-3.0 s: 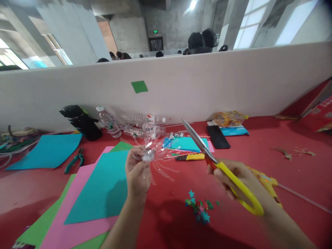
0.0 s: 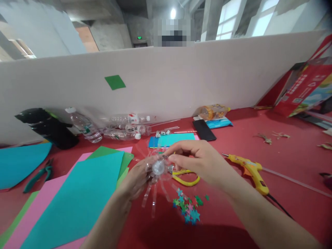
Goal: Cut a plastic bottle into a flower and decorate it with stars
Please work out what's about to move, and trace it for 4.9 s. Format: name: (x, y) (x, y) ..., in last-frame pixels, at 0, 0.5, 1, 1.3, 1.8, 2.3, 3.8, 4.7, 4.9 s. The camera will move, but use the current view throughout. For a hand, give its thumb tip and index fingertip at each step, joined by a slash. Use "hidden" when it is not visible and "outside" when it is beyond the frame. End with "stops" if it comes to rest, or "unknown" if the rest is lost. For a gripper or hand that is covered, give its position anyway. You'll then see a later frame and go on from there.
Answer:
clear plastic bottle top cut into a flower: (159, 167) (158, 167) (155, 165) (154, 167) (155, 169) (153, 170) stops
right hand: (171, 158)/(167, 160) (170, 160)/(172, 162) (172, 158)/(171, 160) (174, 164)/(172, 172) (172, 158)/(163, 161) (165, 161)/(158, 160) (168, 168)/(174, 175) (169, 167)/(167, 183) (166, 168)/(166, 173)

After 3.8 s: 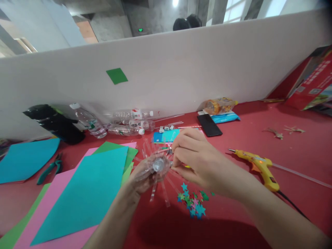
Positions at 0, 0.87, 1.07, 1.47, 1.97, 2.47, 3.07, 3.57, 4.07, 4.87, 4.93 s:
right hand: (173, 163)/(179, 170) (175, 162)/(172, 178) (171, 163)/(171, 168) (174, 161)/(172, 161) (174, 163)/(177, 161) (178, 160)/(174, 162) (173, 160)/(176, 162) (176, 157)/(176, 163) (177, 159)/(176, 164) (174, 159)/(173, 162) (174, 159)/(174, 160)

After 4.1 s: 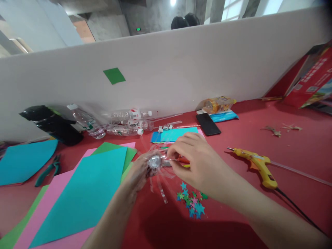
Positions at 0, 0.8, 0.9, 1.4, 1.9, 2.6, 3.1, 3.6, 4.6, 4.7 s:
right hand: (175, 158)/(174, 164) (172, 159)/(171, 161) (172, 158)/(172, 159) (172, 152)/(165, 155) (170, 153)/(165, 154) (165, 158)/(158, 154) (166, 155)/(163, 163) (167, 156)/(165, 164) (172, 158)/(168, 157) (175, 153)/(173, 157)

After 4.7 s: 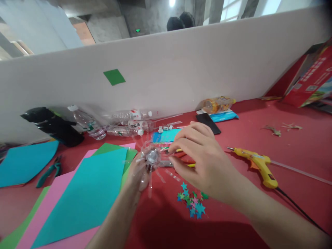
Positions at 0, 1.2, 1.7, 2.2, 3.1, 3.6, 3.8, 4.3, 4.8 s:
left hand: (154, 151)/(155, 150) (155, 150)/(158, 147) (156, 148)/(160, 147) (157, 153)/(159, 148) (158, 149)/(161, 147) (155, 151)/(157, 150) (156, 151)/(158, 148) (154, 151)/(155, 147) (152, 153)/(151, 148)
right hand: (175, 153)/(173, 157) (171, 154)/(165, 157) (170, 151)/(165, 153) (168, 158)/(162, 155) (167, 153)/(164, 162) (169, 157)/(164, 160) (169, 156)/(167, 160) (172, 153)/(168, 152) (171, 154)/(170, 157)

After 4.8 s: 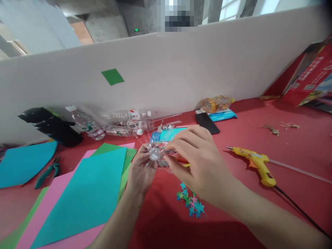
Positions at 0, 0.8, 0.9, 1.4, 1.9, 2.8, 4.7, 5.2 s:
left hand: (152, 153)/(150, 148) (150, 156)/(147, 151) (150, 156)/(147, 151) (150, 156)/(148, 149) (150, 155)/(149, 148) (150, 156)/(148, 151) (155, 154)/(155, 153) unknown
right hand: (170, 153)/(169, 156) (168, 156)/(163, 158) (168, 156)/(161, 155) (168, 155)/(163, 155) (164, 158)/(161, 158) (167, 158)/(167, 161) (168, 163)/(166, 161) (171, 162)/(169, 169)

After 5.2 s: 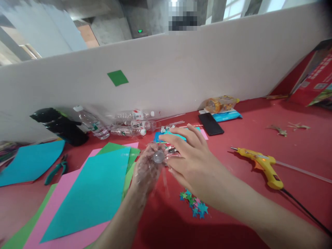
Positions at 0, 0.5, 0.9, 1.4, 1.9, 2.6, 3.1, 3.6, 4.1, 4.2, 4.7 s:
clear plastic bottle top cut into a flower: (159, 157) (159, 158) (160, 158) (162, 160) (161, 158) (161, 159) (160, 161) (161, 162) (161, 161) (160, 161) (163, 163)
right hand: (174, 162)/(173, 169) (170, 164)/(169, 166) (177, 162)/(172, 165) (176, 158)/(174, 168) (174, 162)/(171, 164) (176, 158)/(172, 163) (177, 163)/(179, 172) (174, 164)/(175, 171) (177, 162)/(171, 165) (181, 159)/(173, 163) (178, 158)/(171, 164)

